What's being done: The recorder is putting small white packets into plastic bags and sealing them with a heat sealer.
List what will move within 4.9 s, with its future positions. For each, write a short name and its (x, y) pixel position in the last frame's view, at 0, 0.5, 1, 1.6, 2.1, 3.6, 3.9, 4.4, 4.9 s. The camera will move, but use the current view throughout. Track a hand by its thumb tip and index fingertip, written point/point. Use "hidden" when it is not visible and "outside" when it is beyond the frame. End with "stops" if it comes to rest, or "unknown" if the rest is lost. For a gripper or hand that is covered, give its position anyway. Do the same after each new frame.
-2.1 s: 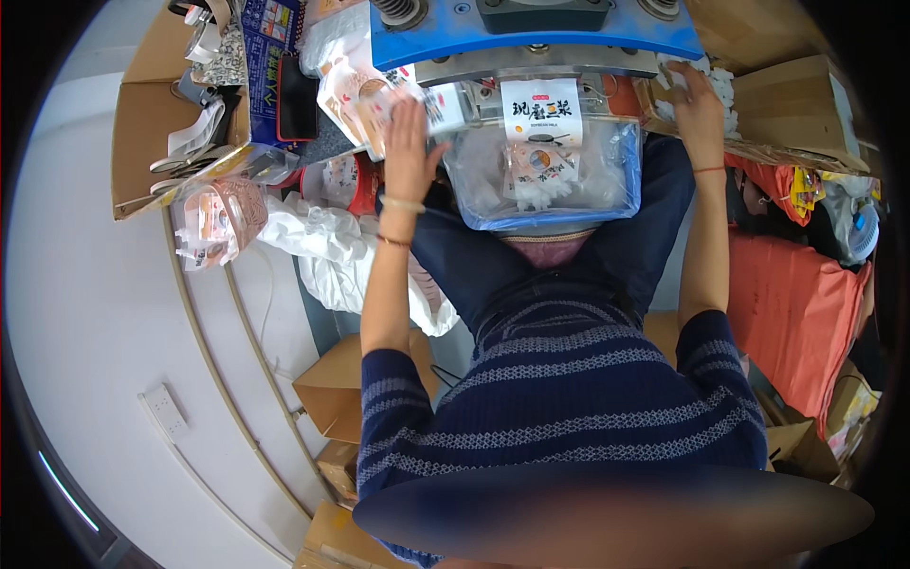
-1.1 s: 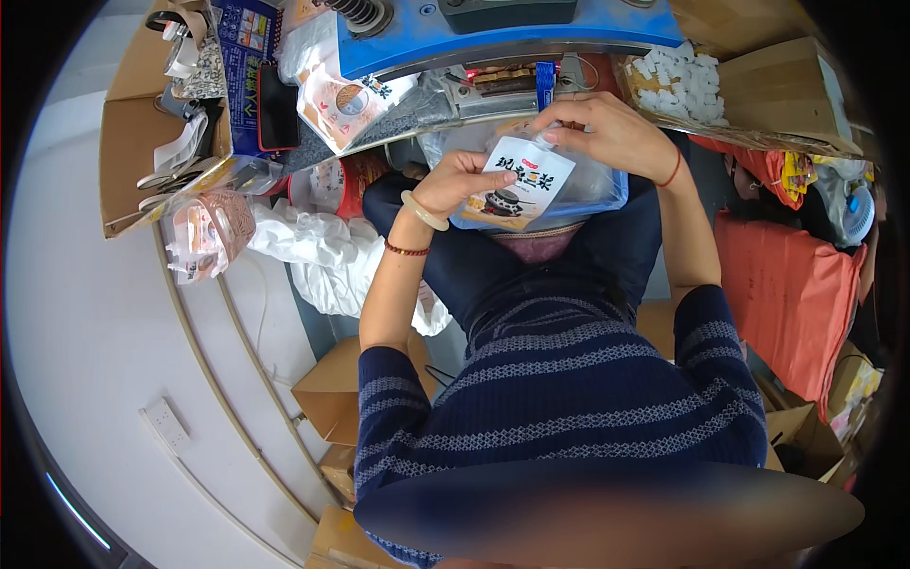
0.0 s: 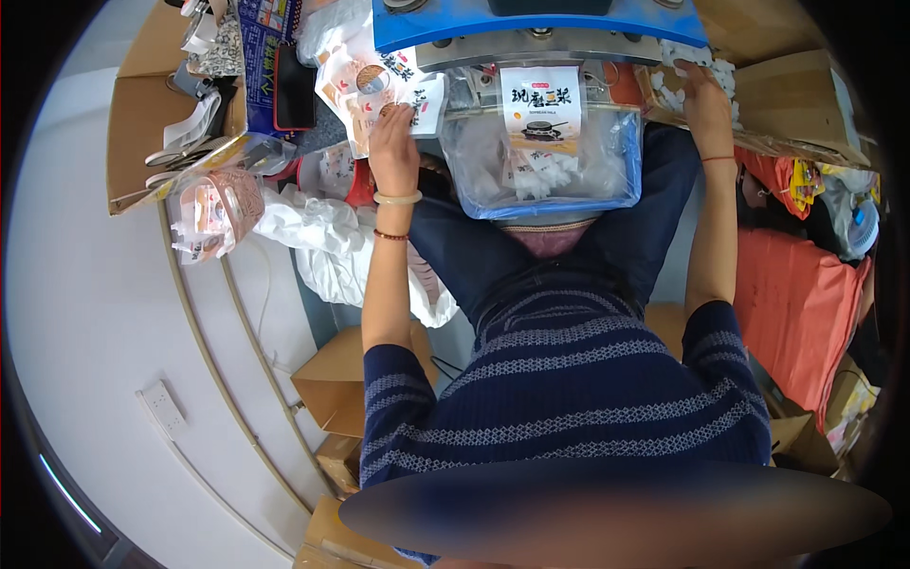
printed white pouch: (402, 108) (455, 107) (443, 124) (542, 180) (540, 115) hidden hidden hidden hidden
printed white pouch: hidden hidden hidden hidden (365, 87) (536, 121) (533, 108) hidden hidden
printed white pouch: hidden hidden hidden hidden hidden (411, 110) (409, 110) (500, 131) (542, 151)
white plastic spout: (680, 71) (542, 130) (544, 171) (558, 117) hidden hidden hidden hidden hidden
white plastic spout: hidden hidden hidden hidden hidden hidden (662, 64) (542, 110) (542, 79)
left hand: (411, 136)/(414, 109) (427, 139)/(430, 113) (445, 136)/(443, 120) (537, 174)/(544, 164) (502, 106)/(504, 100) (512, 108)/(515, 105) (427, 136)/(417, 106) (494, 148)/(487, 138) (527, 129)/(538, 126)
right hand: (684, 83)/(678, 66) (548, 144)/(540, 123) (545, 181)/(541, 163) (562, 125)/(556, 107) (648, 75)/(646, 55) (657, 74)/(658, 59) (665, 61)/(671, 53) (555, 128)/(551, 108) (596, 91)/(597, 67)

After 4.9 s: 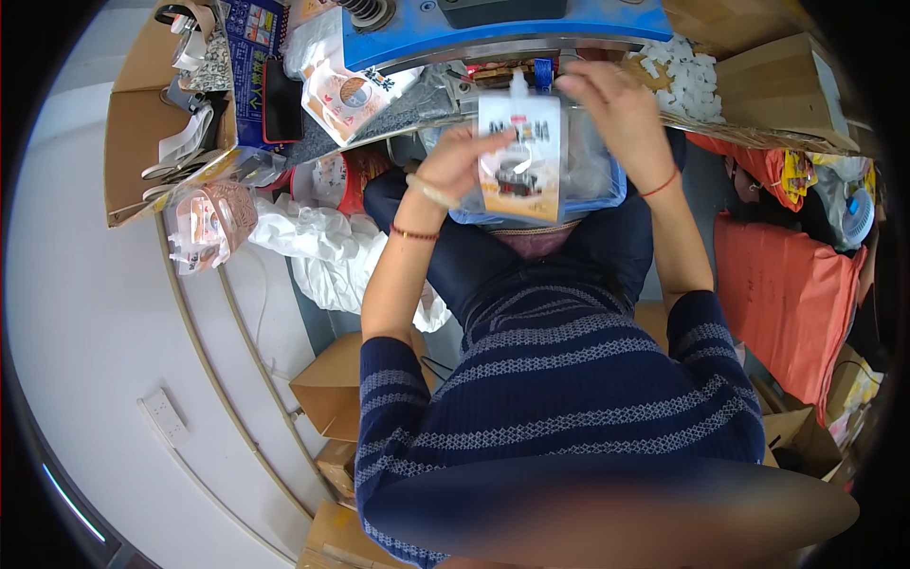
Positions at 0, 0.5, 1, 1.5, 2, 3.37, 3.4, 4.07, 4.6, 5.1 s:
printed white pouch: (519, 156) (519, 107) (519, 107) hidden hidden hidden hidden hidden hidden hidden
printed white pouch: (351, 95) (345, 93) (445, 122) (520, 181) (520, 112) hidden hidden hidden hidden hidden
printed white pouch: hidden hidden hidden (350, 97) (350, 97) (520, 152) (518, 163) (524, 116) (524, 116) hidden
printed white pouch: hidden hidden hidden hidden hidden (353, 96) (353, 96) (353, 96) (409, 119) (501, 154)
white plastic spout: hidden (657, 61) (528, 135) (536, 108) hidden hidden hidden hidden hidden hidden
white plastic spout: hidden hidden hidden hidden hidden hidden hidden hidden (664, 68) (522, 113)
left hand: (506, 134)/(517, 131) (399, 89)/(375, 75) (430, 150)/(428, 128) (511, 160)/(520, 156) (441, 96)/(442, 93) (502, 159)/(506, 149) (505, 168)/(512, 160) (457, 97)/(461, 98) (409, 134)/(415, 113) (490, 155)/(489, 145)
right hand: (570, 93)/(572, 69) (658, 62)/(659, 54) (535, 148)/(533, 128) (548, 105)/(547, 90) (640, 87)/(638, 78) (538, 127)/(531, 105) (538, 131)/(531, 110) (637, 59)/(638, 45) (665, 70)/(670, 59) (532, 123)/(525, 98)

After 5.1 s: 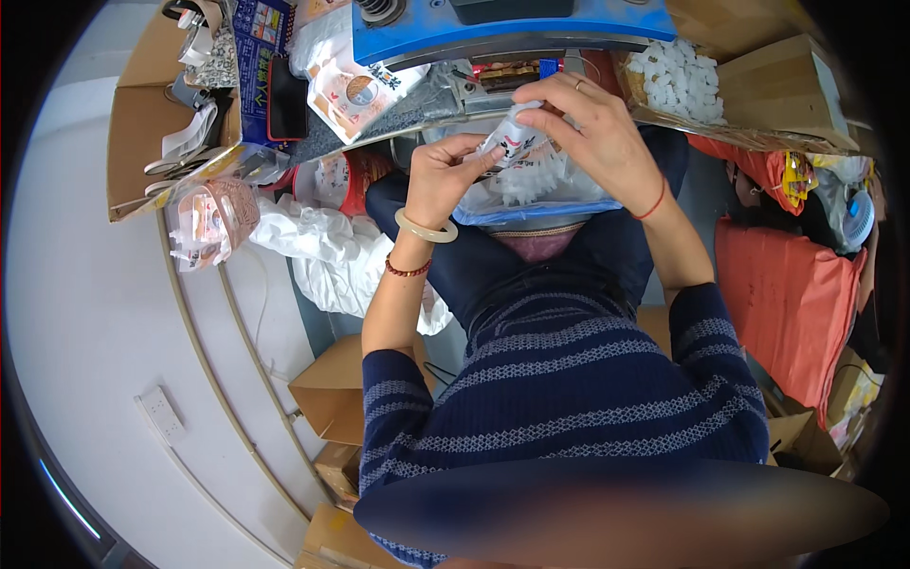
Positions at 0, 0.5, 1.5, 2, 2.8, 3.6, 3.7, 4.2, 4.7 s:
printed white pouch: (509, 141) (520, 124) hidden hidden hidden hidden hidden hidden hidden
printed white pouch: hidden (350, 96) (474, 136) (522, 136) (524, 110) hidden hidden hidden hidden
printed white pouch: hidden hidden hidden (358, 92) (419, 123) (520, 133) (520, 118) (517, 115) hidden
printed white pouch: hidden hidden hidden hidden hidden (350, 96) (350, 96) (382, 127) (501, 137)
white plastic spout: hidden hidden (514, 112) (518, 68) hidden hidden hidden hidden hidden
white plastic spout: hidden hidden hidden hidden (603, 115) (512, 67) hidden hidden hidden
left hand: (495, 151)/(494, 141) (506, 104)/(514, 103) (460, 153)/(463, 136) (506, 114)/(514, 118) (412, 140)/(409, 127) (504, 100)/(517, 99) (504, 90)/(518, 93) (398, 146)/(402, 122) (492, 154)/(497, 142)
right hand: (537, 117)/(531, 93) (624, 68)/(629, 59) (518, 125)/(510, 102) (610, 79)/(611, 56) (599, 124)/(598, 101) (606, 77)/(614, 72) (631, 77)/(634, 74) (640, 81)/(641, 71) (527, 120)/(518, 101)

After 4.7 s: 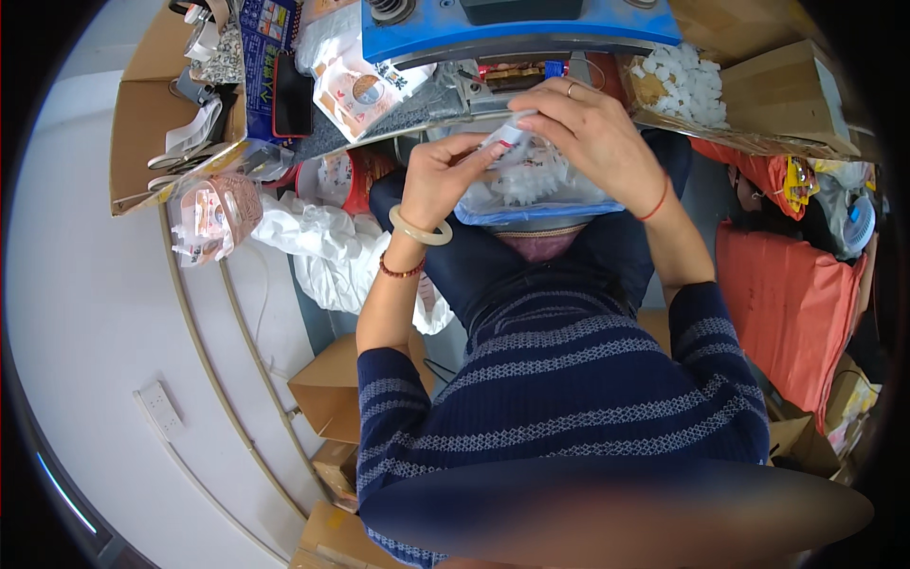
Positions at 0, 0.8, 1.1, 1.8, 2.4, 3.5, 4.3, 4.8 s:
printed white pouch: (506, 138) (531, 123) (531, 123) hidden hidden hidden hidden hidden
printed white pouch: hidden (363, 89) (398, 127) (517, 178) (534, 169) (519, 127) hidden hidden
printed white pouch: hidden hidden hidden (368, 91) (368, 91) (440, 131) (533, 176) (527, 172)
white plastic spout: hidden hidden (633, 90) (537, 128) (542, 97) (516, 76) hidden hidden
white plastic spout: hidden hidden hidden hidden hidden (600, 121) (553, 124) (550, 130)
left hand: (496, 155)/(502, 143) (426, 81)/(396, 68) (402, 145)/(411, 122) (510, 164)/(516, 162) (521, 147)/(530, 140) (434, 141)/(429, 130) (527, 173)/(532, 169) (515, 172)/(520, 165)
right hand: (532, 122)/(523, 103) (650, 64)/(650, 49) (637, 95)/(639, 79) (539, 125)/(537, 112) (572, 95)/(572, 78) (595, 130)/(594, 117) (558, 120)/(561, 108) (552, 125)/(552, 113)

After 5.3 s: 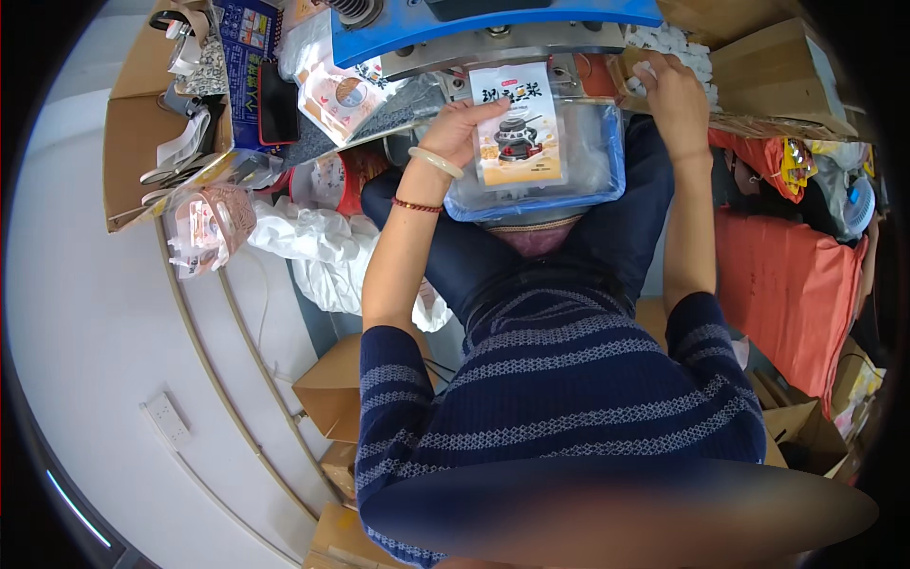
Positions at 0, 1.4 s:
printed white pouch: (347, 95) (519, 147)
white plastic spout: (643, 71) (517, 75)
left hand: (502, 100)/(510, 99) (508, 129)/(518, 127)
right hand: (646, 67)/(649, 60) (569, 75)/(569, 51)

